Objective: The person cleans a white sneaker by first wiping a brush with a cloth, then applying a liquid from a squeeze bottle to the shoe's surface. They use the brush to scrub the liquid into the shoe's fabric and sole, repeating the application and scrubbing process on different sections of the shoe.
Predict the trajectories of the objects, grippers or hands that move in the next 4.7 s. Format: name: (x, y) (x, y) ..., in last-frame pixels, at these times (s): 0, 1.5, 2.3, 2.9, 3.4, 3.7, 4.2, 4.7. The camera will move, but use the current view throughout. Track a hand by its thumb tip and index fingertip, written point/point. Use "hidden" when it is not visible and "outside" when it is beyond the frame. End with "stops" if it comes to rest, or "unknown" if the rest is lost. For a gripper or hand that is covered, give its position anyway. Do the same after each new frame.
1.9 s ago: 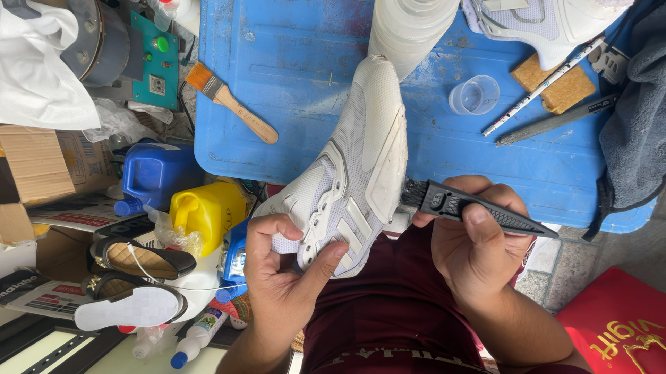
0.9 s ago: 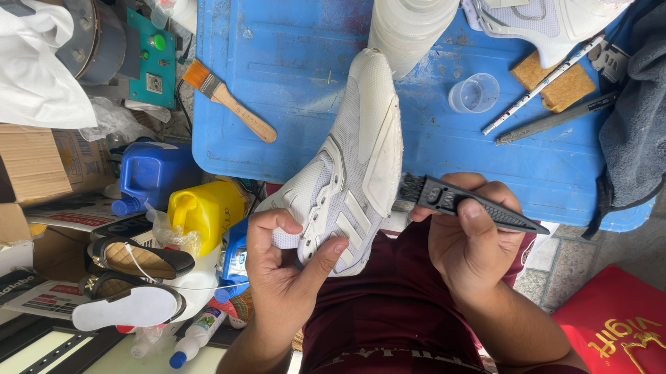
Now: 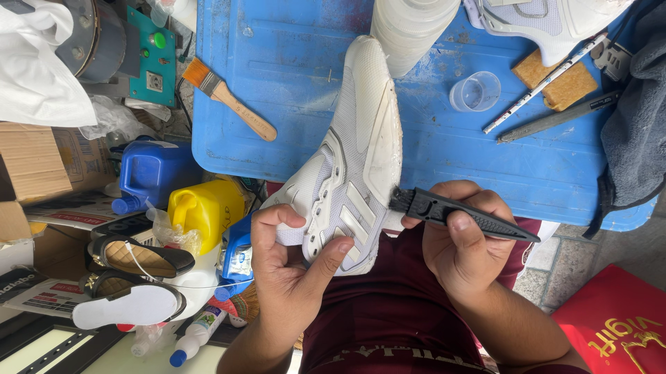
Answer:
white sneaker: (352, 168) (357, 176) (359, 174) (366, 179) (368, 184) stops
black scrubbing brush: (461, 215) (473, 196) (486, 204) (486, 195) (494, 189) (501, 188) (496, 188) (512, 179)
left hand: (344, 244)/(303, 218) (347, 246)/(310, 219) (349, 249)/(309, 223) (352, 255)/(311, 231) (354, 259)/(313, 238) stops
right hand: (461, 215)/(454, 224) (473, 194)/(463, 209) (487, 201)/(478, 217) (488, 193)/(478, 211) (498, 189)/(486, 207) (503, 186)/(489, 207) (499, 187)/(485, 205) (512, 178)/(499, 196)

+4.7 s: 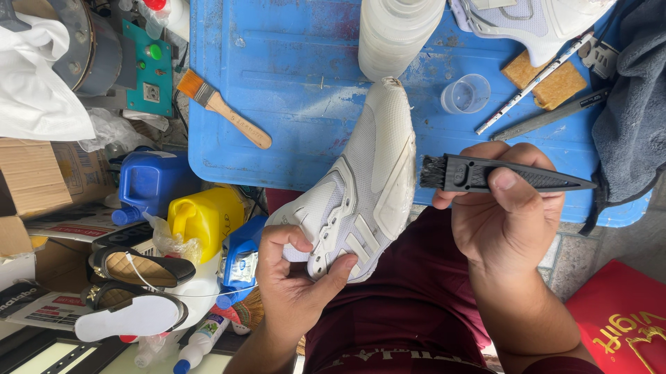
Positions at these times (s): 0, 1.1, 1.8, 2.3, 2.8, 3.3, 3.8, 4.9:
white sneaker: (363, 188) (369, 193) (373, 198) (372, 200) (358, 215) stops
black scrubbing brush: (503, 177) (518, 169) (514, 157) (516, 148) (511, 180) (506, 188) (511, 184) (502, 181)
left hand: (352, 262)/(308, 245) (354, 265)/(311, 247) (357, 268)/(314, 250) (355, 267)/(315, 251) (351, 266)/(314, 260) stops
right hand: (503, 175)/(491, 194) (519, 166)/(506, 189) (520, 153)/(509, 183) (528, 143)/(506, 158) (517, 177)/(504, 204) (506, 184)/(498, 211) (511, 180)/(500, 207) (506, 177)/(494, 204)

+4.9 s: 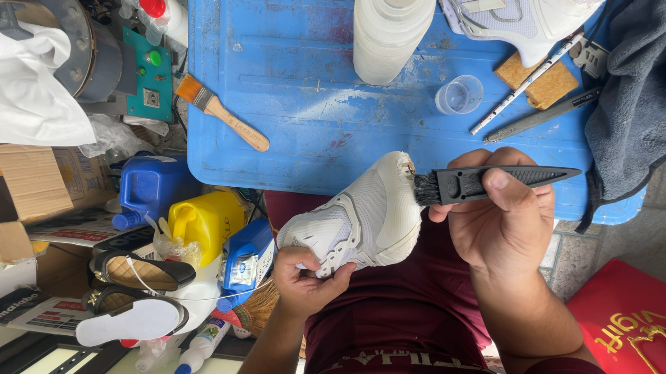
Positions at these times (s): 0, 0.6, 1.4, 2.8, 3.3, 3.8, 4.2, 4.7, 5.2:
white sneaker: (356, 216) (353, 214) (325, 181) (292, 169) (332, 169) (336, 175) stops
black scrubbing brush: (493, 182) (507, 178) (539, 198) (470, 130) (583, 201) (584, 209) (580, 204) (586, 205) (587, 202)
tape-wrapped squeeze bottle: (391, 32) (391, 32) (391, 32) (475, 58) (516, 146) (509, 155) (510, 151) (518, 155) (527, 155)
left hand: (352, 267)/(313, 261) (350, 268)/(312, 259) (330, 264)/(287, 233) (296, 238)/(268, 196) (319, 239)/(307, 233) (320, 248)/(308, 253) (321, 253)/(310, 261) (321, 247)/(308, 261) (322, 248)/(305, 264)
right hand: (497, 178)/(486, 204) (508, 175)/(493, 201) (543, 194)/(532, 185) (530, 91)/(478, 66) (529, 194)/(544, 98) (518, 212)/(535, 102) (520, 205)/(533, 105) (525, 213)/(572, 95) (531, 209)/(593, 97)

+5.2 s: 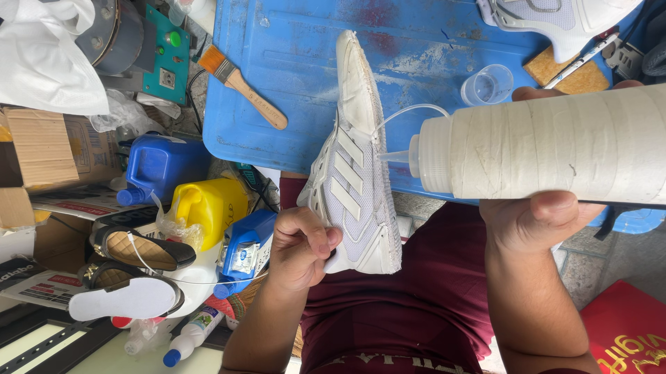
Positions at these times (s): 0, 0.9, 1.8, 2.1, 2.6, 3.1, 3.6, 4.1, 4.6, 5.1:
white sneaker: (354, 166) (350, 165) (348, 162) (342, 157) (272, 167) (277, 170) (295, 160) (337, 167) (348, 168) (348, 169)
black scrubbing brush: (604, 203) hidden hidden hidden (406, 100) (401, 62) (449, 111) (501, 132) (463, 199) (459, 227)
tape-wrapped squeeze bottle: (549, 149) (545, 177) (547, 186) (555, 176) (400, 26) (402, 5) (380, 25) stops
left hand: (331, 237)/(313, 251) (324, 230)/(305, 247) (323, 227)/(304, 244) (308, 224)/(292, 240) (260, 242)/(239, 267) (288, 247)/(259, 216) (303, 236)/(282, 214) (340, 250)/(330, 222) (350, 257)/(343, 230) (349, 260)/(343, 238)
right hand: (548, 205)/(614, 103) (536, 229)/(590, 126) (538, 238)/(573, 139) (551, 224)/(559, 138) (488, 17)/(422, 21) outside (461, 110)/(445, 99) (453, 147)/(468, 138) (419, 177)/(445, 165) (410, 196)/(436, 186)

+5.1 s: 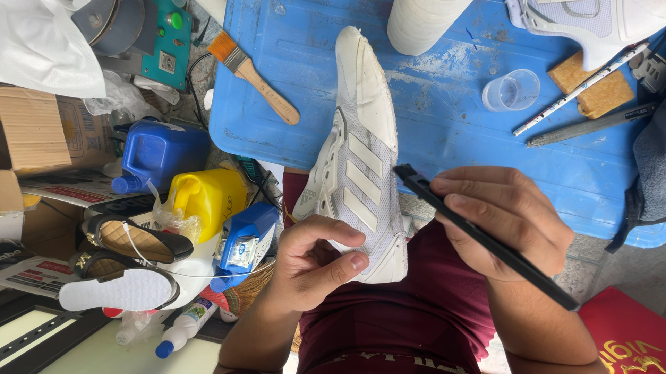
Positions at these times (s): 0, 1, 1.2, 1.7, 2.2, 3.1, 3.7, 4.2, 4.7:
black scrubbing brush: (484, 237) (478, 248) (475, 243) (486, 264) (470, 265) (514, 237) (465, 275) (484, 278) (524, 235)
right hand: (432, 201)/(462, 192) (423, 214)/(453, 205) (425, 210)/(455, 201) (435, 230)/(458, 219) (419, 225)/(443, 218) (449, 225)/(467, 209) (420, 241)/(437, 227) (432, 242)/(454, 232) (463, 219)/(482, 205)

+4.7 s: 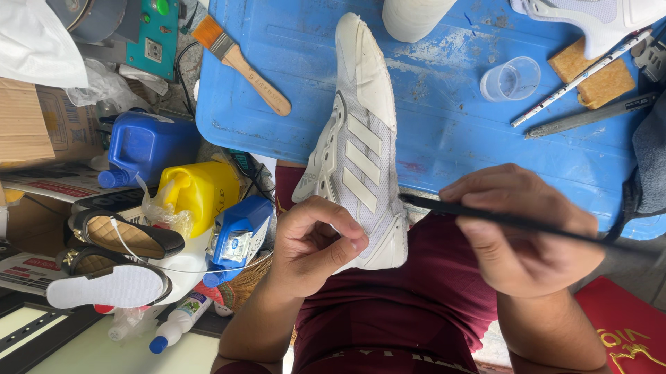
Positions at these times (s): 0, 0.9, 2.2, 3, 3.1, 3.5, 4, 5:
white sneaker: (360, 155) (359, 150) (257, 91) (304, 89) (312, 92) stops
black scrubbing brush: (526, 225) (487, 284) (433, 47) (626, 156) (624, 172) (625, 183) (618, 187) hidden
tape-wrapped squeeze bottle: (415, 14) (415, 14) outside (524, 95) (529, 107) (541, 115) (539, 122) (547, 153)
left hand: (358, 243)/(349, 230) (355, 234)/(343, 221) (290, 180)/(268, 154) (328, 180)/(311, 160) (335, 183)/(318, 163) (342, 185)/(323, 178) (341, 185)/(319, 187) (337, 179)/(313, 187)
right hand: (463, 211)/(482, 195) (452, 264)/(454, 239) outside (586, 161)/(549, 65) (570, 169)/(560, 70) (548, 175)/(569, 83) (542, 179)/(561, 91) (554, 208)/(595, 98)

